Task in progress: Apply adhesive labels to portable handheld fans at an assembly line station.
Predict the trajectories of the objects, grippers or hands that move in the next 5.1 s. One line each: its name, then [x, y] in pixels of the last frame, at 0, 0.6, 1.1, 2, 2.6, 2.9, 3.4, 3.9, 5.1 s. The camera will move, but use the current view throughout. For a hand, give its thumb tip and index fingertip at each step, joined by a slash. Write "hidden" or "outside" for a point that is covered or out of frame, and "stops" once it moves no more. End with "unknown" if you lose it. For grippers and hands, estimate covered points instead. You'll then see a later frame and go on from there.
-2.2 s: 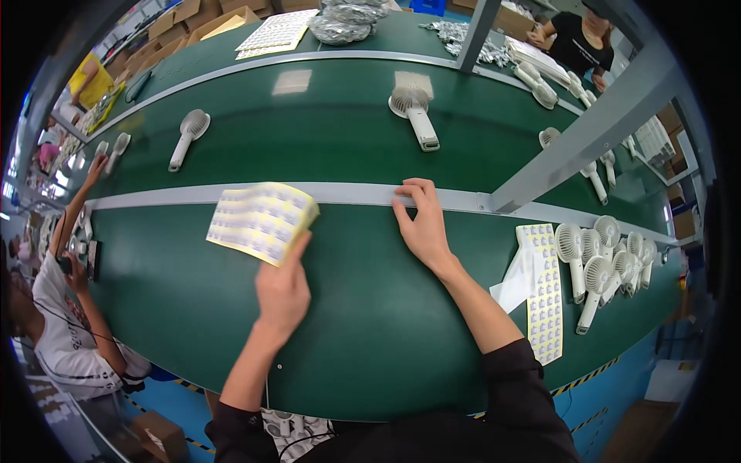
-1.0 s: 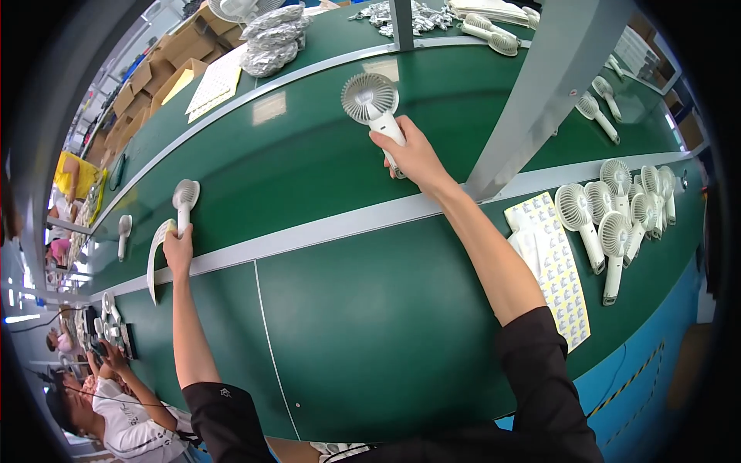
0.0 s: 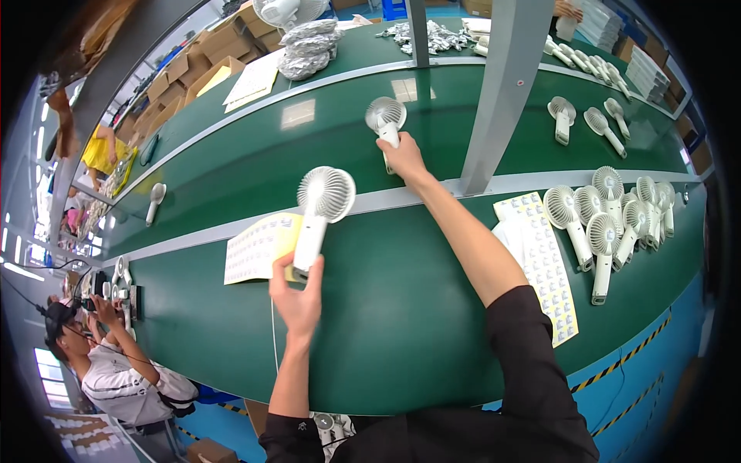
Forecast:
yellow sheet of sticker labels: [262, 247] [291, 247] [317, 242] [318, 245] [323, 242] [312, 242] [318, 241] [313, 231] [334, 237]
white handheld fan: [317, 216] [388, 211] [408, 248] [413, 287] [398, 293] stops
white handheld fan: [388, 127] [384, 158] stops
left hand: [315, 260]/[299, 256] [339, 268]/[330, 254] [341, 282]/[335, 261] [346, 286]/[341, 263] [344, 297]/[340, 265] [340, 281]/[331, 260] [339, 280]/[333, 260] [338, 276]/[329, 255] [333, 269]/[333, 255]
right hand: [378, 138]/[390, 138] [384, 222]/[379, 222] [408, 259]/[402, 263] [415, 295]/[424, 291] [345, 304]/[333, 296] [395, 263]/[394, 256] [402, 269]/[404, 265] [403, 268]/[404, 257] [540, 151]/[543, 148]

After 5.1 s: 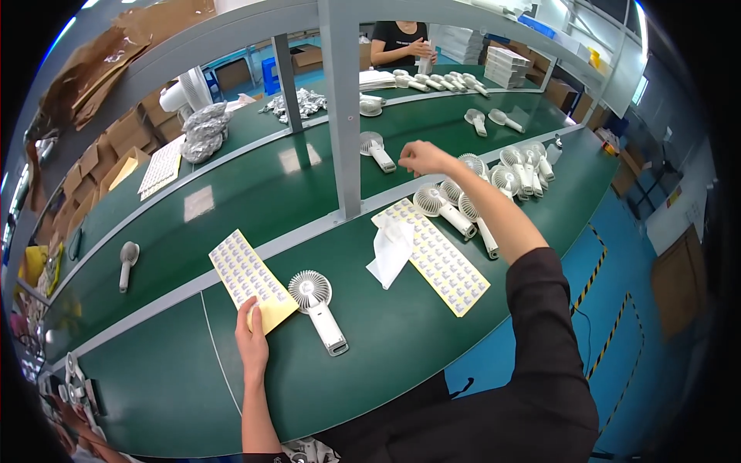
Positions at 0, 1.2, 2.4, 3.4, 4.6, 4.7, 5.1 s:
yellow sheet of sticker labels: [251, 279] [241, 283] [246, 294] stops
white handheld fan: [317, 308] [317, 308] [317, 308] [309, 306] [311, 327] stops
left hand: [258, 309]/[256, 299] [248, 320]/[247, 312] [261, 327]/[258, 316] [378, 286]/[376, 261] [335, 372]/[313, 342] [336, 372]/[314, 342] unknown
right hand: [399, 164]/[403, 162] [361, 125]/[371, 119] [373, 140]/[378, 133] [382, 128]/[389, 133] [384, 124]/[389, 132] stops

